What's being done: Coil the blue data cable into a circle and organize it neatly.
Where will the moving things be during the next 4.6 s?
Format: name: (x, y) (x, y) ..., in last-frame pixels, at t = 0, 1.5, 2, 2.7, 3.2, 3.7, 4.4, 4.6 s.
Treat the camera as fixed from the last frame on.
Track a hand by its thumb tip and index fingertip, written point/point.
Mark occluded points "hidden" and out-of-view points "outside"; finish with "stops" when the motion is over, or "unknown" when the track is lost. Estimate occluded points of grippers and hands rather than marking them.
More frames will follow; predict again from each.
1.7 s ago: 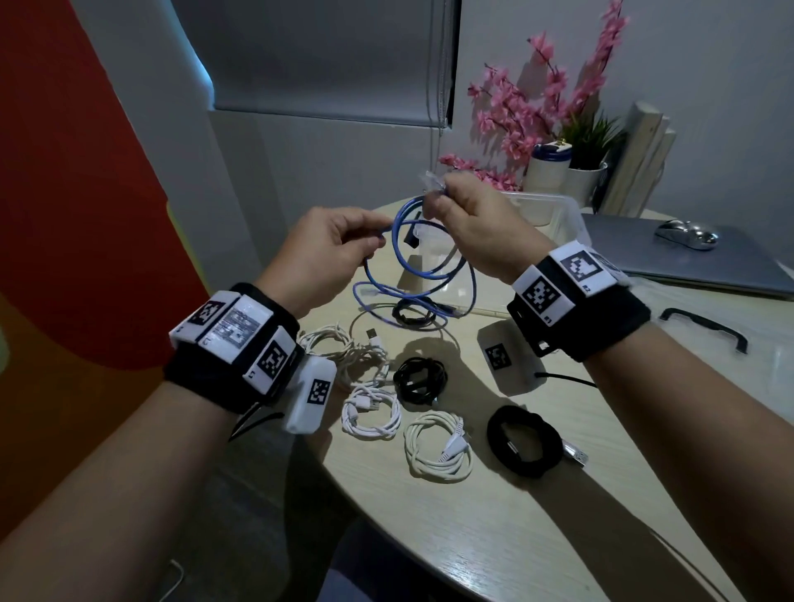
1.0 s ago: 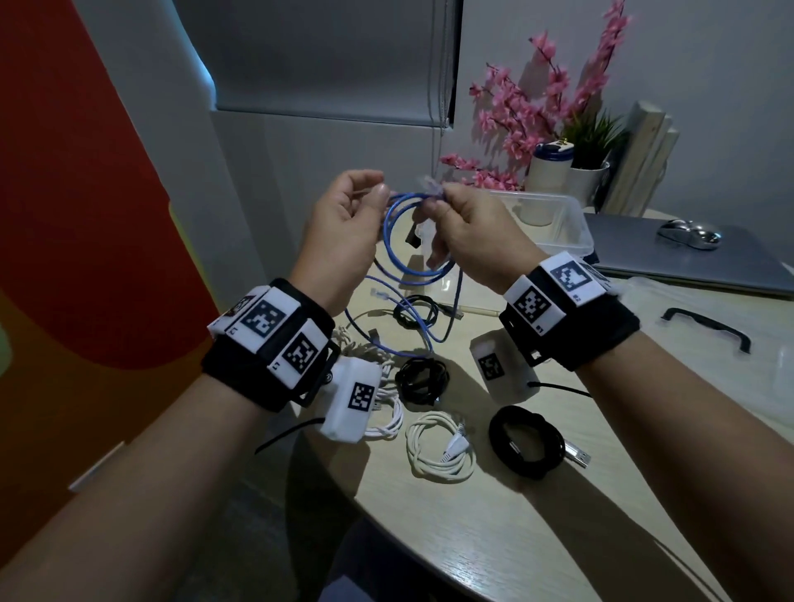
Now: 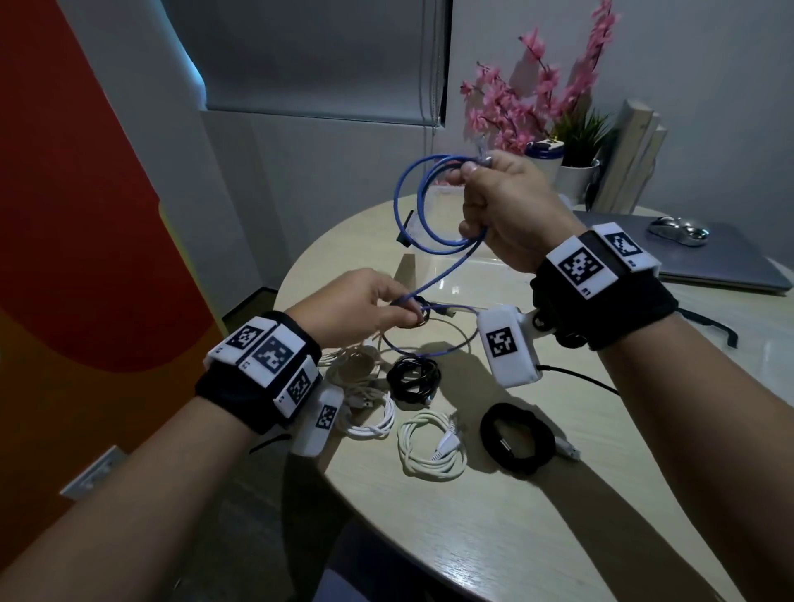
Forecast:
blue data cable: (438, 211) (421, 215) (441, 238) (413, 245) (412, 236) (414, 237) (416, 223) (411, 230)
left hand: (416, 314)/(422, 313) (403, 277)/(408, 264) (379, 259)/(383, 254) (366, 229)/(395, 217) (394, 209)/(402, 208) (394, 209)/(402, 230) (334, 224)/(353, 216) (338, 209)/(353, 210)
right hand: (466, 169)/(453, 179) (446, 181)/(434, 193) (458, 197)/(449, 214) (426, 200)/(421, 200) (431, 194)/(416, 208) (426, 198)/(411, 209) (442, 197)/(439, 200) (434, 201)/(430, 204)

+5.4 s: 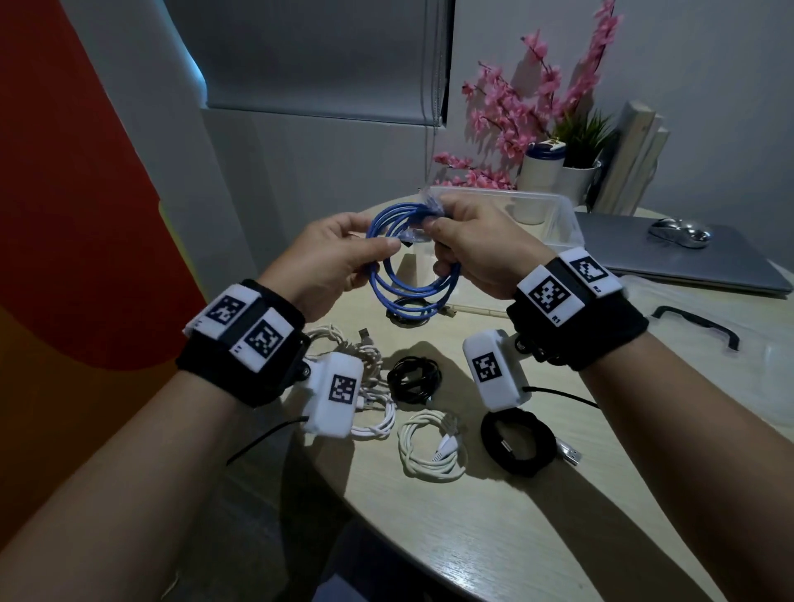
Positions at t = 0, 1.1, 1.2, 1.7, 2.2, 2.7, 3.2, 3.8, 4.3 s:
blue data cable: (411, 257) (404, 239) (413, 232) (417, 248) (411, 262) (412, 269) (412, 267) (407, 269) (394, 263)
left hand: (398, 246)/(389, 230) (320, 232)/(324, 220) (325, 231)/(333, 220) (356, 212)/(359, 201) (405, 242)/(399, 237) (402, 245)/(389, 244) (408, 238)/(391, 240) (391, 237)/(378, 238) (382, 234)/(384, 227)
right hand: (426, 223)/(406, 226) (424, 206)/(414, 221) (435, 197)/(426, 213) (435, 202)/(424, 221) (418, 214)/(411, 228) (418, 220)/(412, 237) (408, 212)/(409, 229) (406, 220)/(403, 236) (409, 228)/(392, 233)

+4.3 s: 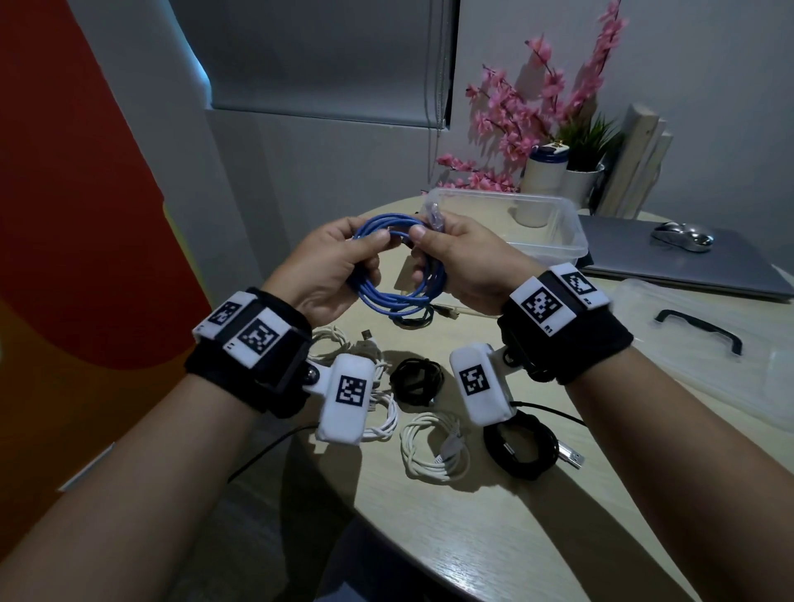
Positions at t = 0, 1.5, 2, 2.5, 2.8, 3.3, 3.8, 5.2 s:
blue data cable: (398, 264) (403, 266) (408, 271) (416, 278) (408, 277) (408, 278) (414, 286) (412, 301)
left hand: (386, 236)/(389, 229) (381, 236)/(390, 213) (376, 233)/(377, 225) (386, 244)/(401, 226) (381, 238)/(398, 220) (385, 246)/(405, 230) (399, 251)/(396, 227) (379, 266)/(386, 267)
right hand: (413, 230)/(397, 235) (417, 231)/(408, 245) (410, 227)/(407, 233) (414, 238)/(413, 242) (406, 231)/(404, 251) (404, 224)/(401, 248) (410, 229)/(415, 252) (428, 288)/(418, 286)

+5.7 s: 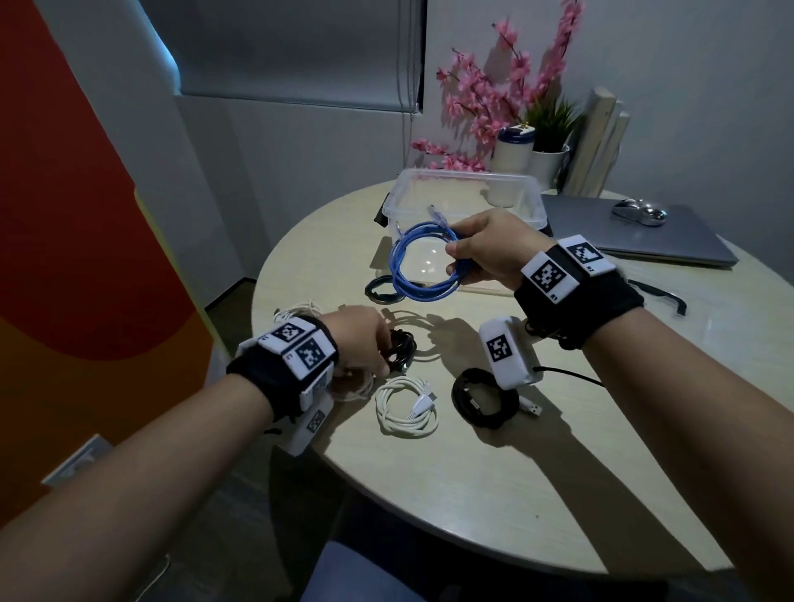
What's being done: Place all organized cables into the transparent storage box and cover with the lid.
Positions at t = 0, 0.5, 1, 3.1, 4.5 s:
blue data cable: (427, 261) (459, 179) (479, 192) (494, 276) (488, 275)
small tightly coiled black cable: (399, 350) (392, 233) (399, 163) (430, 252) (423, 254)
thin black coiled cable: (385, 289) (385, 289) (385, 289) (385, 289) (368, 310)
thick black coiled USB cable: (485, 397) (485, 397) (485, 397) (485, 397) (459, 359)
left hand: (389, 370)/(390, 350) (393, 229)/(391, 243) (410, 175)/(408, 175) (436, 223)/(434, 240) (377, 297)/(364, 301)
right hand: (447, 247)/(436, 241) (485, 176)/(478, 168) (501, 187)/(498, 179) (491, 234)/(486, 241) (455, 328)/(458, 327)

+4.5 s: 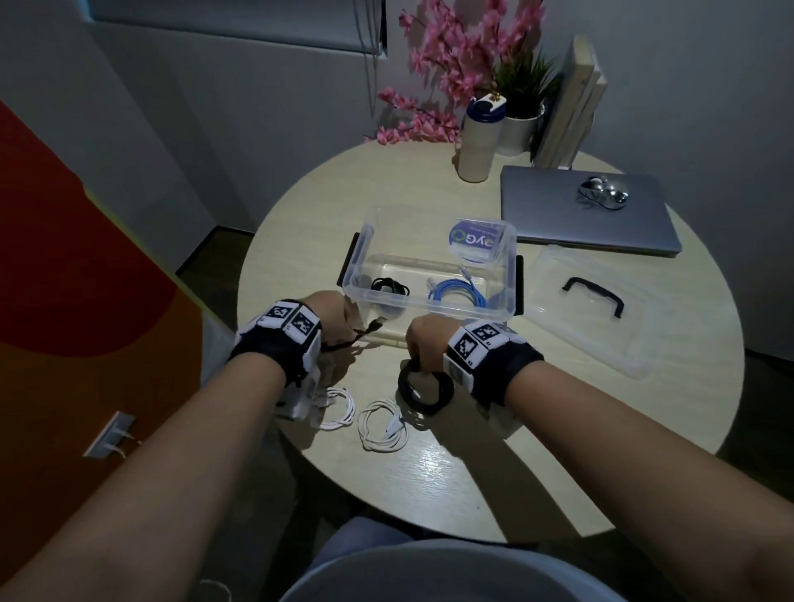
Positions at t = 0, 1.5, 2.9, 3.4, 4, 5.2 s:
thin black coiled cable: (345, 340) (414, 281) stops
thick black coiled USB cable: (424, 386) (465, 293) (469, 282) stops
cream coiled cable: (382, 426) (382, 426) (382, 408) (410, 261) (454, 286) (447, 300)
bright white coiled cable: (331, 407) (331, 407) (328, 396) (356, 260) (416, 289) (411, 293)
left hand: (352, 333)/(341, 335) (408, 268)/(408, 270) (327, 378)/(324, 377) (353, 250)/(339, 245) (399, 284)/(398, 287) (268, 356)/(283, 348)
right hand: (420, 362)/(423, 354) (458, 263)/(459, 261) (383, 384)/(381, 374) (421, 235)/(416, 238) (460, 270)/(462, 265) (342, 354)/(325, 366)

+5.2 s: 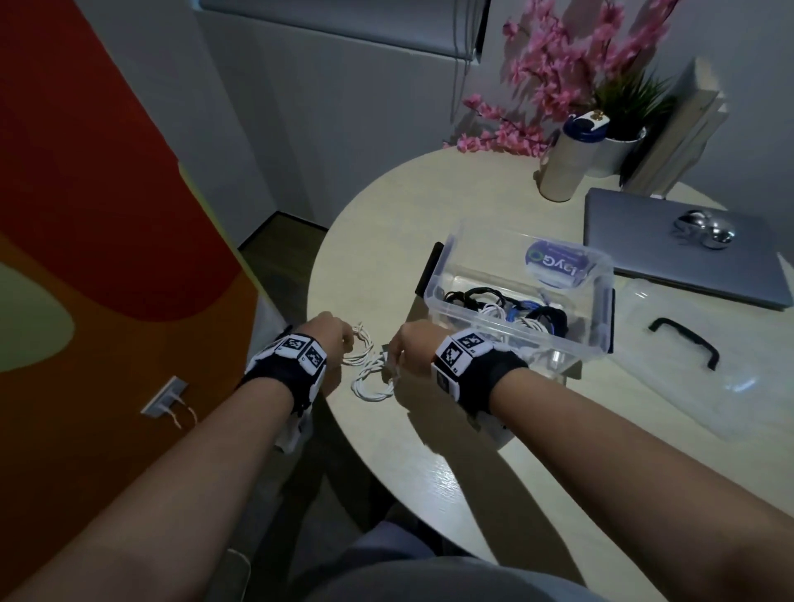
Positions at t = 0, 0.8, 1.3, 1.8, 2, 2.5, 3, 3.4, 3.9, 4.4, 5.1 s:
white coiled USB cable: (373, 379) (368, 326) (525, 266) (541, 306) (559, 292) stops
off-white coiled cable: (355, 344) (351, 275) (493, 249) (494, 293) (491, 286) (486, 268) stops
transparent lid with black handle: (682, 354) (682, 354) hidden hidden hidden hidden (675, 352) (631, 396) (606, 428) (618, 428) (662, 381)
left hand: (337, 354)/(349, 347) (350, 282)/(341, 286) (484, 263)/(477, 261) (481, 286)/(470, 289) (517, 309)/(497, 311) (512, 323)/(507, 315) (521, 303)/(522, 284) (548, 374)/(551, 368) (535, 388)/(524, 375) (537, 386)/(527, 379) (628, 346)/(607, 342)
right hand: (413, 364)/(394, 374) (382, 330)/(387, 327) (515, 280)/(538, 289) (552, 290)/(546, 288) (585, 271)/(581, 274) (616, 276)/(612, 272) (592, 363)/(588, 352) (591, 378)/(575, 375) (674, 401)/(655, 401) (659, 411)/(663, 393) (687, 364)/(696, 358)

